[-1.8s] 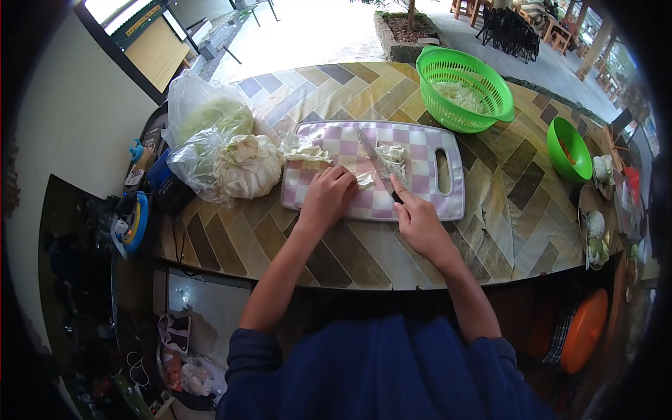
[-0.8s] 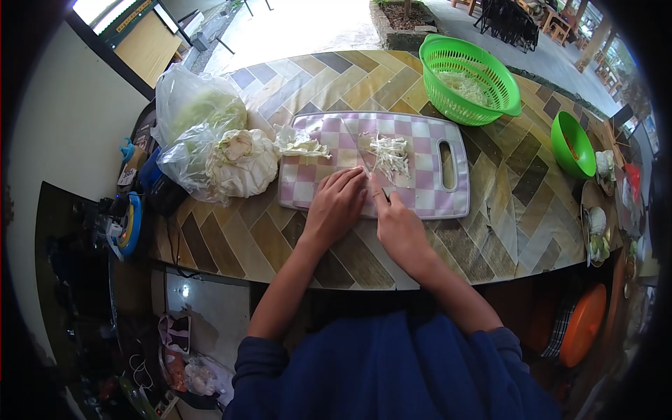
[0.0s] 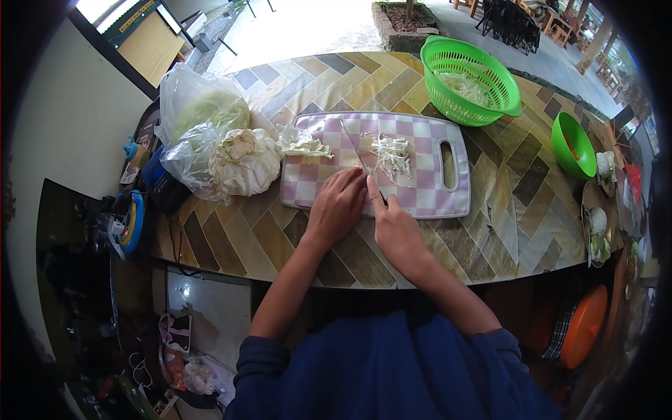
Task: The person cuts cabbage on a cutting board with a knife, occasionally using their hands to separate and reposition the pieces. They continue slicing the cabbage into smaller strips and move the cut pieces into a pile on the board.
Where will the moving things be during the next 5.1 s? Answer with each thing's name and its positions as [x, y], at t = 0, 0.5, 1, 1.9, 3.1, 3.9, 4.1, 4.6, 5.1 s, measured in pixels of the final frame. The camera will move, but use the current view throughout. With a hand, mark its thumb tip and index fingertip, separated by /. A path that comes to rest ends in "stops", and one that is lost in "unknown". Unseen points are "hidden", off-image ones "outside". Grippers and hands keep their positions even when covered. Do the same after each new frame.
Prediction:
kitchen knife: [364, 167] [369, 175] [369, 163] [363, 170] [384, 170] [374, 186] [365, 180] [368, 174] [355, 170]
left hand: [363, 191]/[364, 177] [362, 191]/[364, 177] [361, 193]/[362, 178] [359, 191]/[361, 179] [354, 172]/[352, 170] [362, 192]/[359, 176] [361, 193]/[358, 176] [357, 193]/[357, 176] [355, 193]/[353, 175]
right hand: [383, 219]/[374, 180] [388, 218]/[384, 184] [383, 205]/[376, 169] [383, 212]/[373, 175] [401, 205]/[397, 174] [394, 230]/[385, 194] [390, 232]/[377, 193] [390, 211]/[383, 178] [380, 218]/[365, 182]

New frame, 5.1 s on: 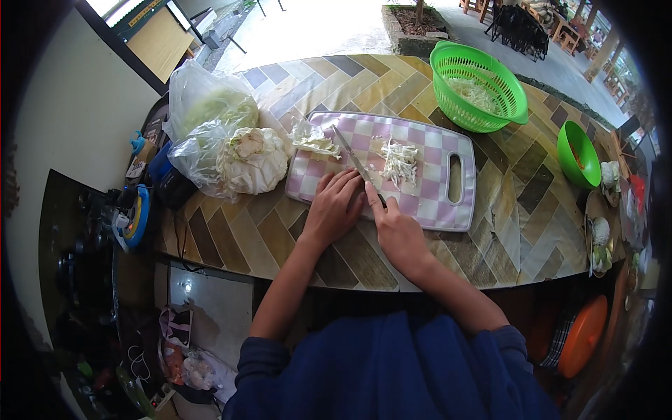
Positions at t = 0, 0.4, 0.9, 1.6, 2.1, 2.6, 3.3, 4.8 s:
kitchen knife: [362, 172] [376, 166] [366, 179] [367, 179] [364, 171] [366, 184] [373, 185] [410, 167]
left hand: [361, 195]/[360, 177] [360, 192]/[361, 176] [361, 193]/[360, 177] [358, 190]/[359, 180] [359, 191]/[360, 181] [360, 190]/[359, 185] [359, 186]/[357, 181] [349, 157]/[350, 142]
right hand: [385, 221]/[372, 185] [391, 203]/[385, 172] [387, 231]/[377, 194] [388, 223]/[382, 190] [384, 217]/[375, 182] [387, 229]/[382, 195] [397, 237]/[385, 198] [429, 209]/[427, 176]

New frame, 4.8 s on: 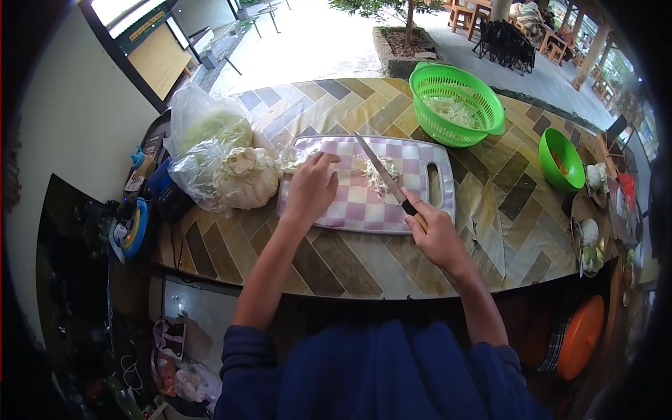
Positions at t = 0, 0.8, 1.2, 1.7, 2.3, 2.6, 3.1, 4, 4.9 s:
kitchen knife: [388, 181] [343, 195] [340, 195] [340, 196] [345, 196] [345, 190] [328, 207] [332, 199] [377, 191]
large cabbage leaf section: [295, 163] [319, 195] [319, 195] [318, 194] [319, 198] [319, 198] [317, 200] [303, 196] [319, 192]
white cabbage leaf piece: hidden hidden hidden hidden [336, 172] [336, 172] [336, 172] [331, 173] [322, 157]
left hand: [334, 173]/[335, 160] [308, 199]/[312, 190] [305, 197]/[313, 189] [301, 196]/[313, 186] [302, 198]/[311, 188] [315, 192]/[304, 181] [312, 193]/[305, 183] [299, 186]/[294, 175] [326, 161]/[318, 146]
right hand: [408, 218]/[405, 188] [369, 232]/[362, 203] [365, 235]/[356, 204] [365, 235]/[351, 203] [367, 230]/[358, 201] [365, 227]/[359, 196] [350, 247]/[343, 216] [361, 236]/[345, 206] [393, 229]/[391, 196]

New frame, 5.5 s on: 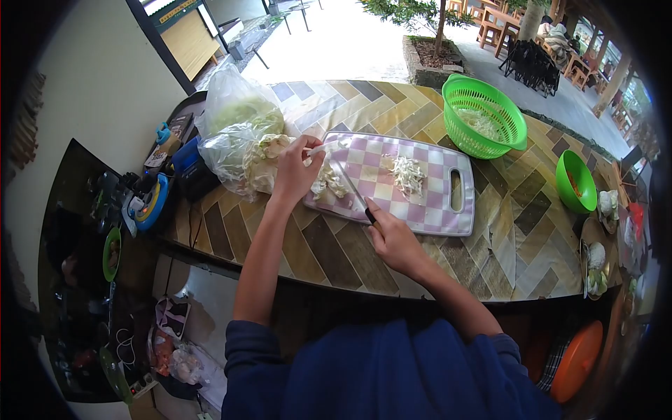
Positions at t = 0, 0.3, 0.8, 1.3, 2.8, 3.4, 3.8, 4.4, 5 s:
kitchen knife: [355, 192] [406, 185] [403, 202] [401, 203] [394, 194] [394, 189] [395, 191] [383, 183] [387, 197]
white cabbage leaf piece: [317, 152] [358, 167] [377, 182] [376, 180] [379, 182] [381, 179] [380, 180] [374, 180] [374, 178]
left hand: [323, 153]/[317, 145] [362, 172]/[360, 160] [377, 190]/[379, 182] [381, 197]/[377, 187] [368, 192]/[378, 184] [370, 194]/[384, 182] [371, 193]/[378, 182] [371, 191]/[374, 182] [373, 187]/[374, 180]
right hand: [371, 229]/[369, 195] [412, 223]/[417, 191] [417, 236]/[419, 217] [411, 240]/[412, 218] [410, 227]/[407, 207] [410, 223]/[407, 202] [412, 226]/[408, 206] [391, 221]/[388, 198] [397, 232]/[396, 208]

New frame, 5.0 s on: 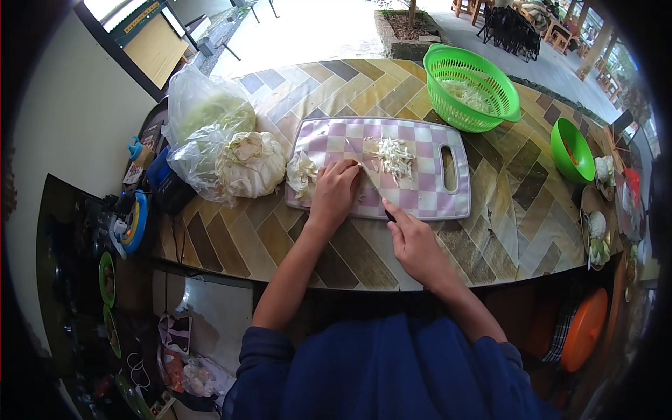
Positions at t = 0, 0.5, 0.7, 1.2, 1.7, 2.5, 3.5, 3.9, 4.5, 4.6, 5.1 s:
kitchen knife: [375, 187] [372, 179] [387, 179] [382, 185] [375, 176] [371, 180] [365, 169] [377, 174] [368, 178] [370, 178] [380, 177]
right hand: [390, 225]/[385, 198] [385, 214]/[380, 188] [402, 216]/[397, 190] [396, 222]/[392, 196] [386, 211]/[381, 185] [392, 224]/[383, 197] [380, 214]/[372, 182] [396, 210]/[391, 185] [385, 229]/[377, 194] [386, 226]/[379, 191] [389, 209]/[382, 181]

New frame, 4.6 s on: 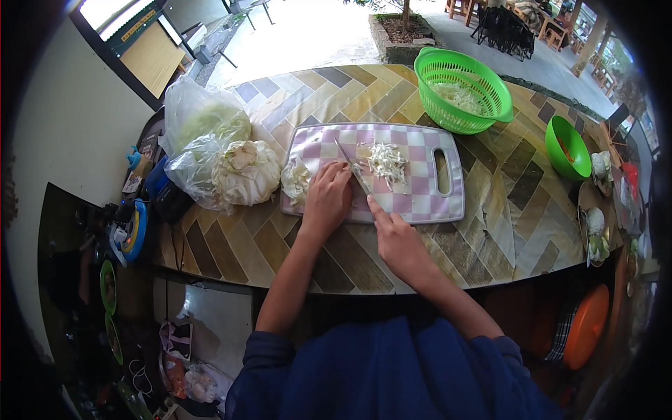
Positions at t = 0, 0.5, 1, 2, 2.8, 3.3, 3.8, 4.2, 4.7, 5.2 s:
kitchen knife: [362, 184] [372, 182] [366, 188] [373, 193] [370, 185] [361, 179] [370, 186] [364, 186] [375, 175] [369, 187]
right hand: [380, 230]/[372, 197] [382, 214]/[375, 186] [382, 227]/[376, 199] [389, 228]/[383, 199] [390, 218]/[382, 191] [379, 220]/[371, 192] [391, 223]/[385, 197] [379, 230]/[374, 201] [391, 207]/[386, 179] [389, 224]/[381, 198]

